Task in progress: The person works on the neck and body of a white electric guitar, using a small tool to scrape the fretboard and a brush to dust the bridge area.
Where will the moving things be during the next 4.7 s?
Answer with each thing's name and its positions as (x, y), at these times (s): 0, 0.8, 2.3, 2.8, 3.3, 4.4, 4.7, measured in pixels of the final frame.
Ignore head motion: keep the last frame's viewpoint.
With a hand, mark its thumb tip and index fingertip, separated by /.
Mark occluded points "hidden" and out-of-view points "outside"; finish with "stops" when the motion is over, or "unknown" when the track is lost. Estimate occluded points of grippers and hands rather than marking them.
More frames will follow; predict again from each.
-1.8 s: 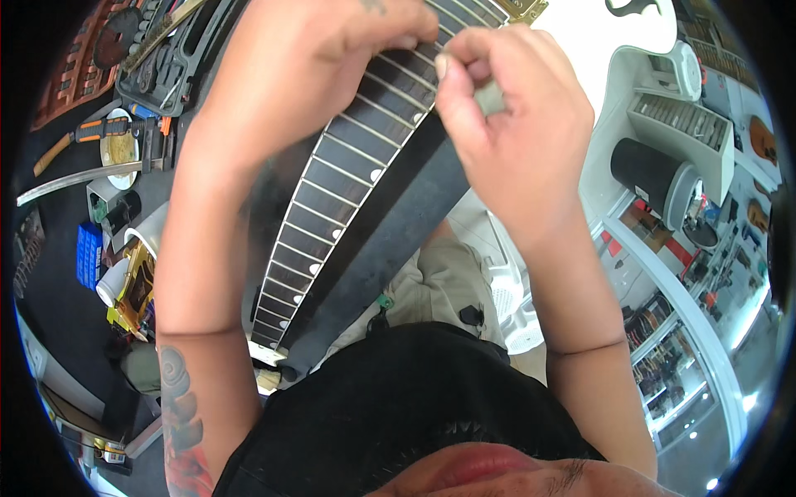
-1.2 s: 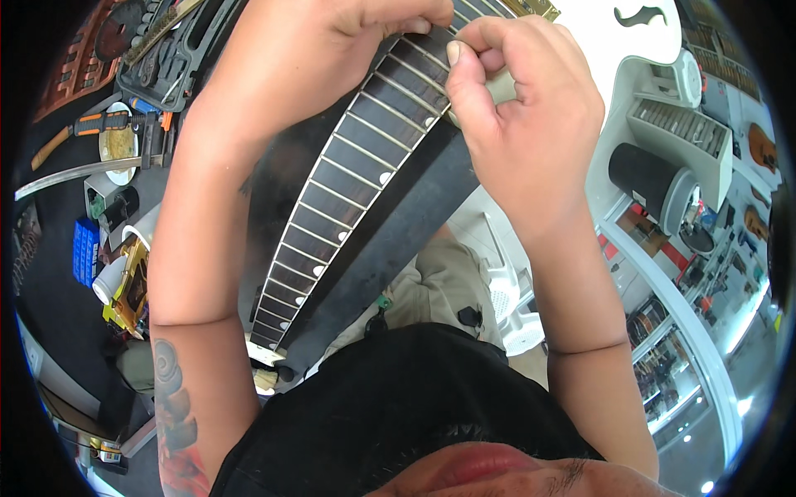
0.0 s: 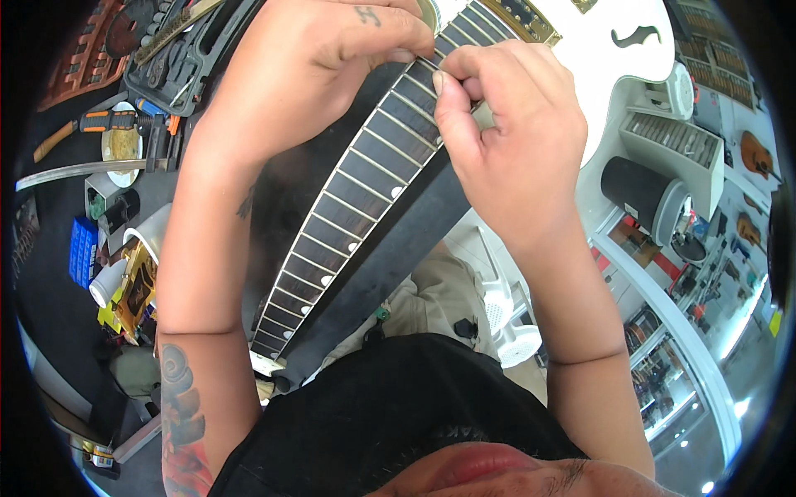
small flat metal scraper blade: (432, 63) (425, 59) (430, 54) (430, 54) (433, 73) (449, 84) (453, 82)
left hand: (400, 48)/(420, 40) (392, 46)/(410, 38) (387, 53)/(409, 41) (387, 53)/(408, 42) (397, 64)/(420, 57) (405, 69)/(436, 63) (410, 68)/(441, 62)
right hand: (452, 75)/(457, 69) (444, 78)/(452, 65) (439, 85)/(455, 82) (449, 74)/(452, 72) (449, 98)/(461, 91) (455, 117)/(472, 115) (463, 106)/(472, 101)

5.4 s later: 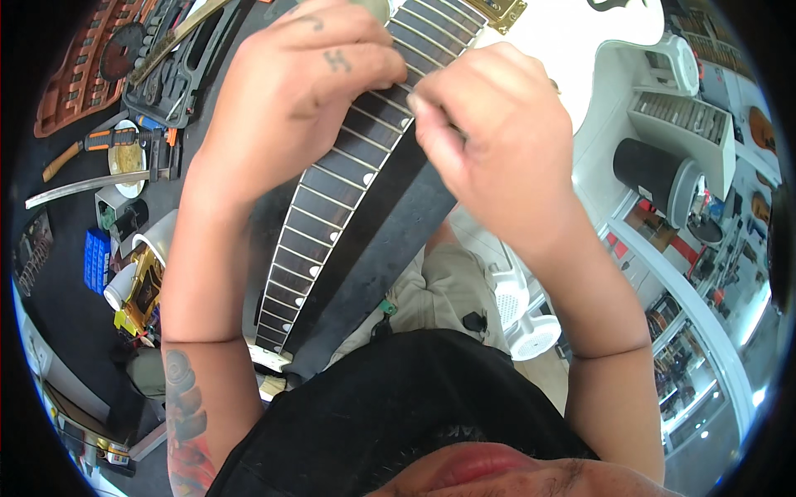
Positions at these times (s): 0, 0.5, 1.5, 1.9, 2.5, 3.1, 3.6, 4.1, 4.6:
small flat metal scraper blade: (408, 88) (419, 80) (434, 78) (422, 107) (424, 110) (420, 97) (423, 95) (419, 99) (406, 109)
left hand: (365, 73)/(391, 66) (378, 70)/(405, 63) (384, 74)/(418, 65) (387, 88)/(420, 77) (389, 90)/(422, 79) (376, 90)/(408, 76) (376, 94)/(411, 81) (375, 96)/(406, 82) (369, 102)/(399, 83)
right hand: (428, 102)/(432, 97) (435, 102)/(449, 98) (445, 103)/(458, 92) (442, 118)/(456, 112) (439, 130)/(456, 124) (441, 117)/(446, 113) (432, 128)/(446, 123) (437, 119)/(445, 116) (422, 126)/(431, 123)

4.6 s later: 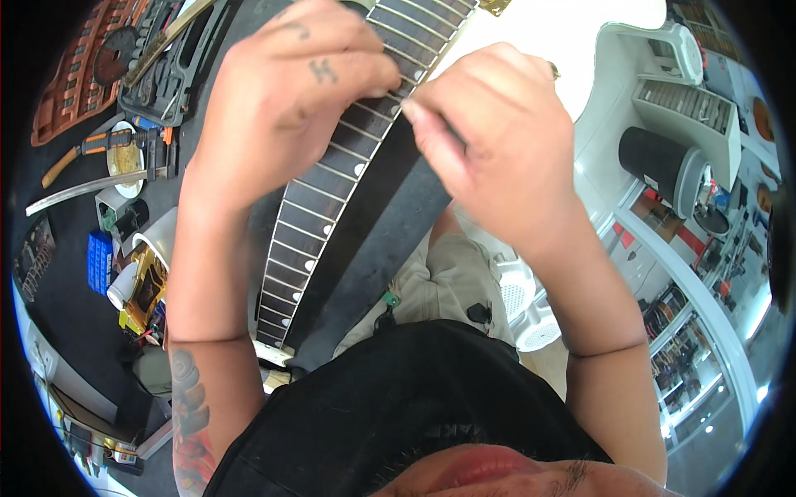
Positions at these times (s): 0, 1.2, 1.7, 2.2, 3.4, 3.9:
small flat metal scraper blade: (400, 94) (388, 61) (372, 56) (362, 69) (351, 45) (331, 197)
left hand: (362, 88)/(392, 67) (349, 62)/(368, 53) (339, 62)/(354, 48) (330, 60)/(350, 46) (318, 53)/(330, 37) (291, 196)/(305, 172)
right hand: (418, 112)/(427, 108) (407, 83)/(415, 76) (393, 87)/(393, 81) (381, 81)/(387, 76) (376, 64)/(378, 58) (351, 229)/(357, 206)

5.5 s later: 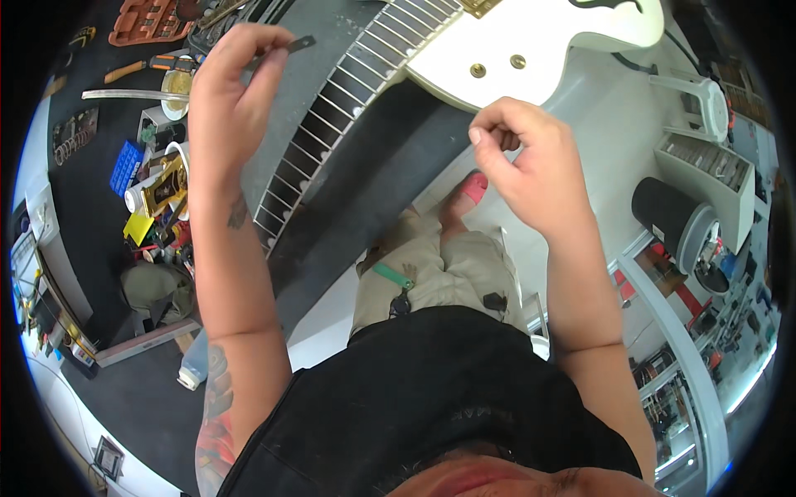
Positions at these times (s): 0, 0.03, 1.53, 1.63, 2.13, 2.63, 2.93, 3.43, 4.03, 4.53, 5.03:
small flat metal scraper blade: (296, 46) (297, 35) (391, 76) (388, 71) (398, 67) (401, 73) (401, 71) (395, 80) (391, 66) (378, 73) (369, 73)
left hand: (284, 67)/(289, 54) (283, 53)/(288, 40) (354, 69)/(375, 60) (359, 64)/(377, 56) (367, 64)/(386, 54) (370, 67)/(387, 60) (366, 67)/(387, 58) (363, 69)/(384, 59) (361, 61)/(379, 52) (352, 63)/(371, 53) (344, 61)/(365, 51)
right hand: (469, 159)/(476, 156) (472, 139)/(481, 140) (404, 94)/(408, 80) (402, 88)/(405, 81) (409, 89)/(411, 84) (414, 96)/(414, 91) (413, 96)/(415, 89) (412, 96)/(415, 89) (402, 86)/(404, 77) (393, 86)/(394, 78) (388, 86)/(386, 75)

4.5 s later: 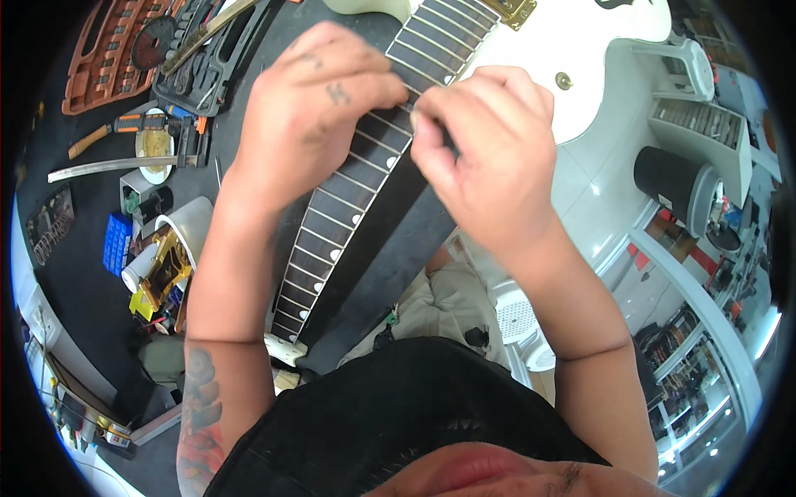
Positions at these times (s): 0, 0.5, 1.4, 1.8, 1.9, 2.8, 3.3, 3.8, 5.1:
small flat metal scraper blade: (408, 107) (397, 108) (393, 86) (388, 80) (378, 95) (373, 79) (315, 110) (248, 167) hidden
wide paintbrush with yellow and black handle: (286, 380) (286, 380) (286, 380) (286, 380) (286, 380) hidden hidden hidden (275, 327)
left hand: (370, 96)/(397, 81) (359, 94)/(388, 79) (354, 83)/(379, 67) (349, 80)/(370, 65) (342, 83)/(364, 68) (341, 75)/(362, 58) (300, 118)/(304, 102) (246, 177)/(256, 111) (254, 329)/(252, 334)
right hand: (428, 121)/(434, 114) (421, 122)/(424, 111) (410, 106)/(417, 102) (402, 104)/(412, 104) (398, 108)/(409, 107) (392, 99)/(396, 89) (380, 228)/(378, 211) (482, 311)/(488, 301) (612, 222)/(611, 222)

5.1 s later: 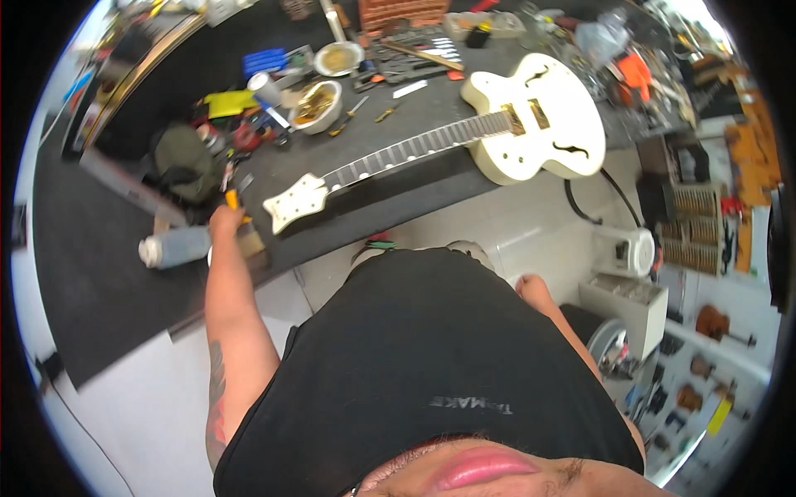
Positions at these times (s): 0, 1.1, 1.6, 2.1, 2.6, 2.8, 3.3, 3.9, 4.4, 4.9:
wide paintbrush with yellow and black handle: (243, 226) (364, 161) (404, 161) (441, 138) (459, 114) (461, 109) (488, 130) (512, 113) (516, 139) (515, 130)
left hand: (243, 204)/(231, 210) (352, 156)/(348, 149) (390, 146)/(383, 139) (426, 122)/(419, 117) (448, 111)/(439, 108) (449, 112)/(443, 109) (469, 115)/(464, 111) (497, 103)/(490, 99) (502, 110)/(492, 105) (499, 116)/(492, 112)
right hand: (522, 286)/(521, 289) (559, 143)/(567, 120) stops

